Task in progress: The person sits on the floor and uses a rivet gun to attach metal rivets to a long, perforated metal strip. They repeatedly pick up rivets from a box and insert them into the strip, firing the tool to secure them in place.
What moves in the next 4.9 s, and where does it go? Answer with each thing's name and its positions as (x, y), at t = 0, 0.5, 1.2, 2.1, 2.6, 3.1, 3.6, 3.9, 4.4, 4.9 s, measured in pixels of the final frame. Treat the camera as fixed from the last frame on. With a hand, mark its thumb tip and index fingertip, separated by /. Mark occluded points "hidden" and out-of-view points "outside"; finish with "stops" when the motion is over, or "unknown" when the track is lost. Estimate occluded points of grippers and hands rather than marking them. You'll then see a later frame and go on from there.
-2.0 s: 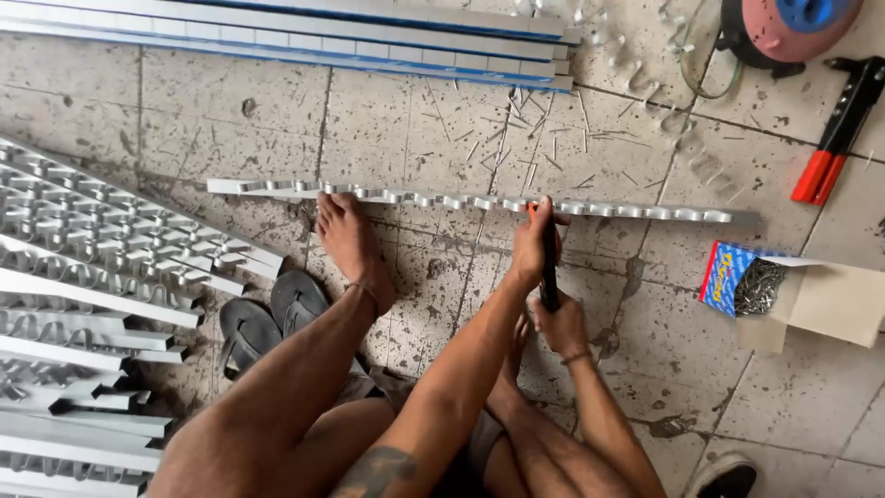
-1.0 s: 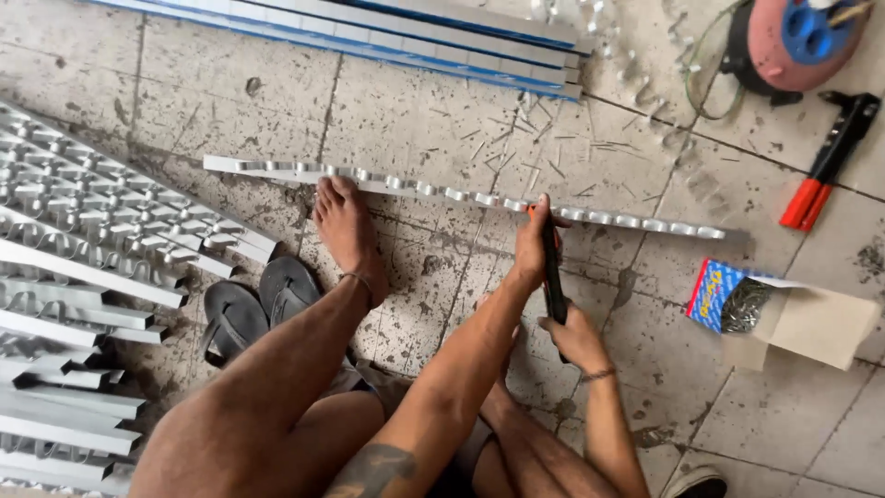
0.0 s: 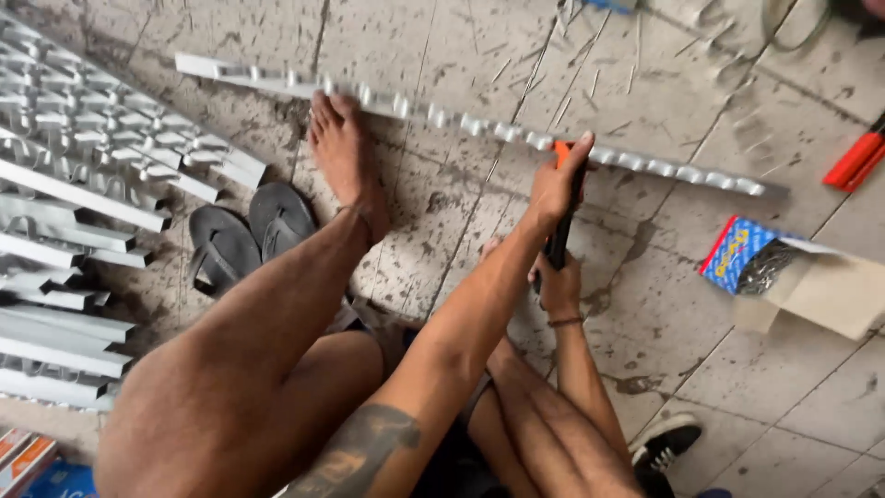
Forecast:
orange rivet gun with black handles: (563, 214) (601, 250) (629, 262) (598, 287) (579, 289) (580, 295) (579, 295) (578, 297) (576, 293) (606, 299)
small silver rivet: hidden hidden hidden hidden hidden (700, 296) (637, 283) (634, 284) (628, 286) (649, 276)
left hand: (595, 140)/(595, 174) (627, 172)/(615, 196) (603, 118)/(627, 133) (662, 275)/(614, 303) (657, 301)/(606, 317) (625, 314)/(599, 325) (620, 324)/(584, 329) (618, 324)/(583, 332) (618, 328)/(594, 321) (662, 299)/(669, 265)
right hand: (539, 252)/(541, 268) (566, 299)/(563, 299) (566, 343)/(560, 332) (742, 260)/(754, 253) (776, 253)/(776, 252) (709, 303)/(712, 293) (648, 282)/(640, 280) (641, 282)/(634, 282) (637, 287)/(628, 285) (645, 293)/(645, 278)

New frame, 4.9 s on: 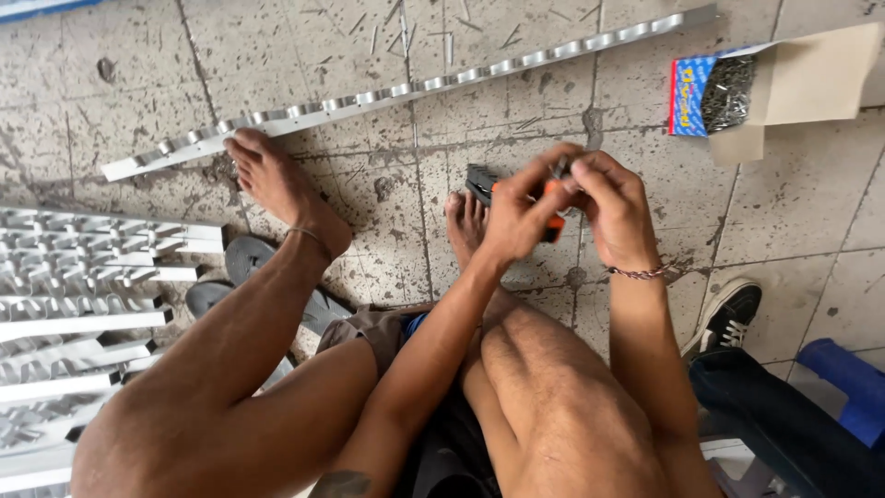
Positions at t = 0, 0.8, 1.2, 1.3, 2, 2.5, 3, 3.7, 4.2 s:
orange rivet gun with black handles: (530, 208) (538, 189) (552, 225) (543, 212) (508, 131) (507, 140) (507, 137) (497, 143) (496, 149)
long metal strip with wavy band: (415, 90) (415, 90) (439, 83) (461, 80) (452, 82) (436, 102) stops
small silver rivet: (564, 167) (514, 107) hidden hidden hidden hidden hidden hidden hidden
left hand: (579, 183)/(576, 146) (474, 95)/(463, 78) (403, 91)/(406, 70) (426, 92)/(429, 77) (433, 90)/(433, 81) (506, 81)/(509, 105) (509, 60)/(519, 90) (475, 61)/(509, 106) (487, 68)/(510, 114)
right hand: (565, 185)/(565, 171) (512, 208)/(516, 183) (536, 237)/(541, 214) (531, 226)/(535, 205) (497, 128)/(505, 117) (486, 133)/(500, 114) (491, 141)/(500, 110) (486, 190)/(497, 213) (487, 193)/(494, 211)

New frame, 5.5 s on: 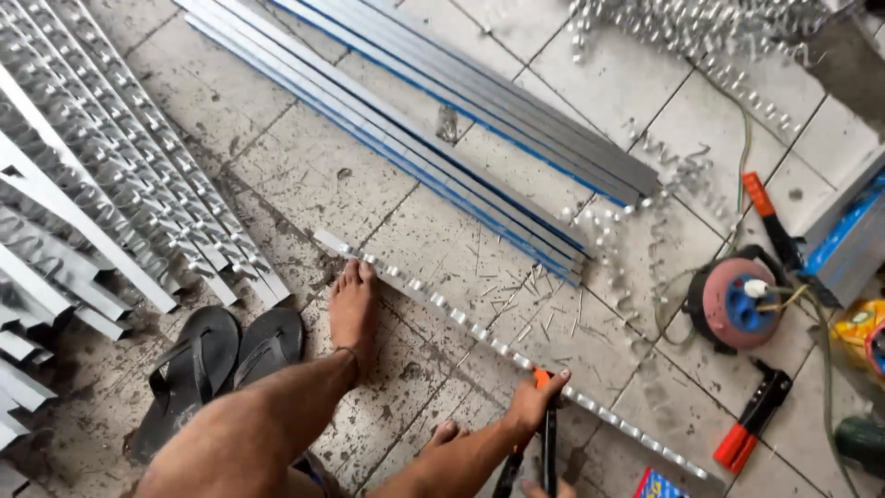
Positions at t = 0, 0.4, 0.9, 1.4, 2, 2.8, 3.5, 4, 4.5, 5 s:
orange rivet gun with black handles: (545, 432) (524, 430) (526, 412) (523, 411) (524, 412) (525, 425) (513, 404) (525, 404) (519, 398) (522, 408)
left hand: (568, 368)/(560, 392) (545, 358)/(543, 392) (549, 360)/(546, 395) (542, 358)/(540, 391) (553, 359)/(555, 395) (538, 350)/(545, 386) (546, 359)/(523, 371) (534, 354)/(532, 369) (528, 344)/(525, 357) (532, 347)/(525, 358)
right hand: (531, 463)/(531, 468) (509, 479)/(515, 495) (498, 449)/(497, 467) (502, 436)/(500, 454) (490, 441)/(484, 453) (510, 460)/(510, 476) (507, 441)/(499, 446) (526, 445)/(536, 442) (518, 456)/(536, 425) (522, 457)/(521, 460)

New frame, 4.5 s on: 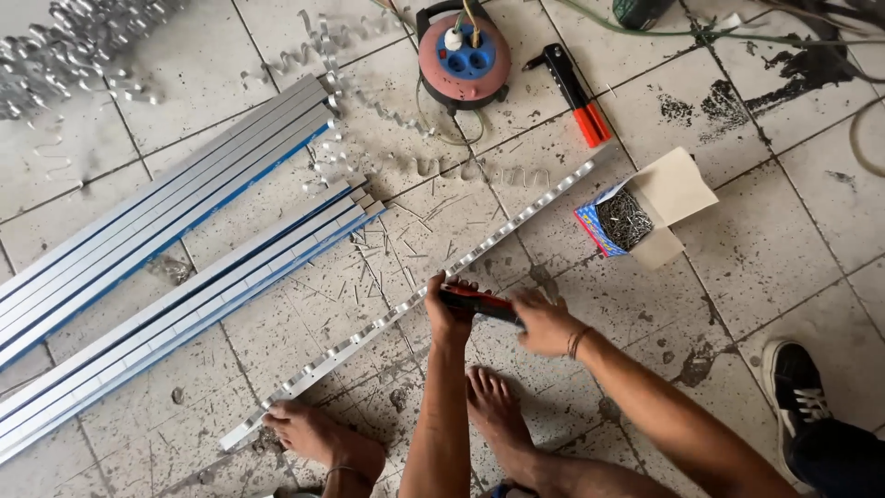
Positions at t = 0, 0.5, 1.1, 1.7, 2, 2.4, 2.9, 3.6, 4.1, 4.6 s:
orange rivet gun with black handles: (481, 304) (484, 311) (499, 297) (506, 319) (490, 306) (482, 306) (478, 306) (488, 350) (476, 362) (487, 362)
left hand: (439, 271)/(451, 278) (442, 270)/(450, 279) (466, 265)/(476, 275) (460, 268)/(497, 290) (439, 258)/(477, 265) (442, 263)/(459, 263) (418, 259)/(446, 254) (509, 314)/(519, 348) (480, 331)/(500, 363) (498, 338)/(509, 364)
right hand: (525, 334)/(515, 299) (517, 341)/(523, 339) (516, 320)/(530, 313) (530, 375)/(532, 381) (500, 368)/(502, 379) (502, 377)/(494, 377) (504, 381)/(496, 379) (641, 222)/(645, 216) (659, 221)/(657, 218) (511, 307)/(504, 300)

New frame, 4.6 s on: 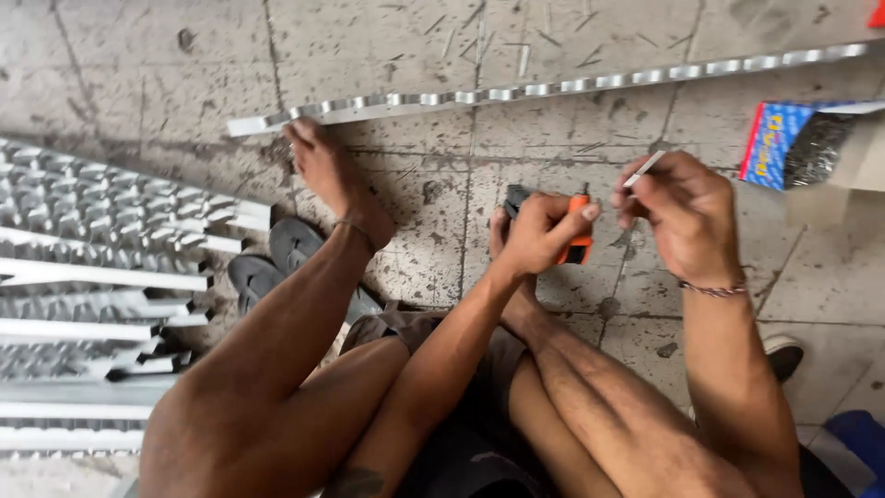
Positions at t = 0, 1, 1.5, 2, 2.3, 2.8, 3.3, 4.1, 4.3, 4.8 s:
orange rivet gun with black handles: (556, 228) (547, 230) (558, 236) (553, 237) (553, 235) (556, 235) (488, 185) (518, 189) (513, 199) (523, 182)
small silver rivet: (642, 170) (593, 174) (607, 173) (594, 178) (587, 183) hidden hidden (488, 89) (481, 103) hidden
left hand: (592, 212)/(577, 243) (590, 214)/(573, 243) (600, 229)/(577, 256) (596, 231)/(570, 258) (592, 232)/(567, 256) (603, 204)/(611, 157) (433, 106)/(447, 87) (461, 99)/(493, 68) (470, 103)/(490, 94) (476, 101)/(487, 104)
right hand: (644, 185)/(639, 172) (601, 173)/(591, 163) (615, 165)/(604, 159) (600, 170)/(589, 164) (594, 174)/(583, 170) (593, 167)/(578, 181) (529, 244)/(535, 222) (530, 205)/(538, 154) (525, 228)/(535, 173) (545, 224)/(557, 193)

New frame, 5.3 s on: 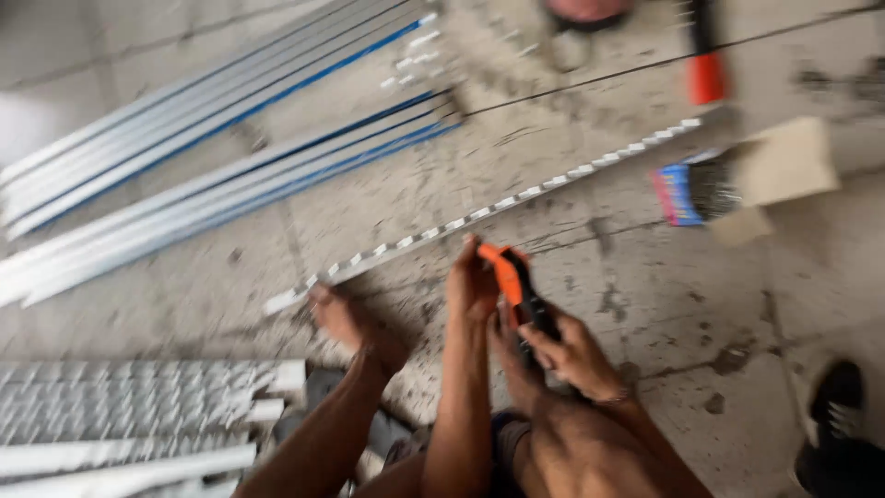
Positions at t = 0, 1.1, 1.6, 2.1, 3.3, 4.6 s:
orange rivet gun with black handles: (520, 290) (577, 321) (555, 289) (689, 111) hidden outside
black rivet gun with orange grips: outside outside outside outside outside (587, 239)
left hand: (468, 238)/(481, 239) (369, 291)/(365, 287) (402, 274)/(408, 275) (457, 154)/(454, 166) (514, 178)/(512, 174) (535, 101)/(527, 100)
right hand: (527, 326)/(523, 316) (551, 351)/(547, 352) (509, 307)/(512, 312) (656, 127)/(670, 119) outside (575, 269)/(569, 261)

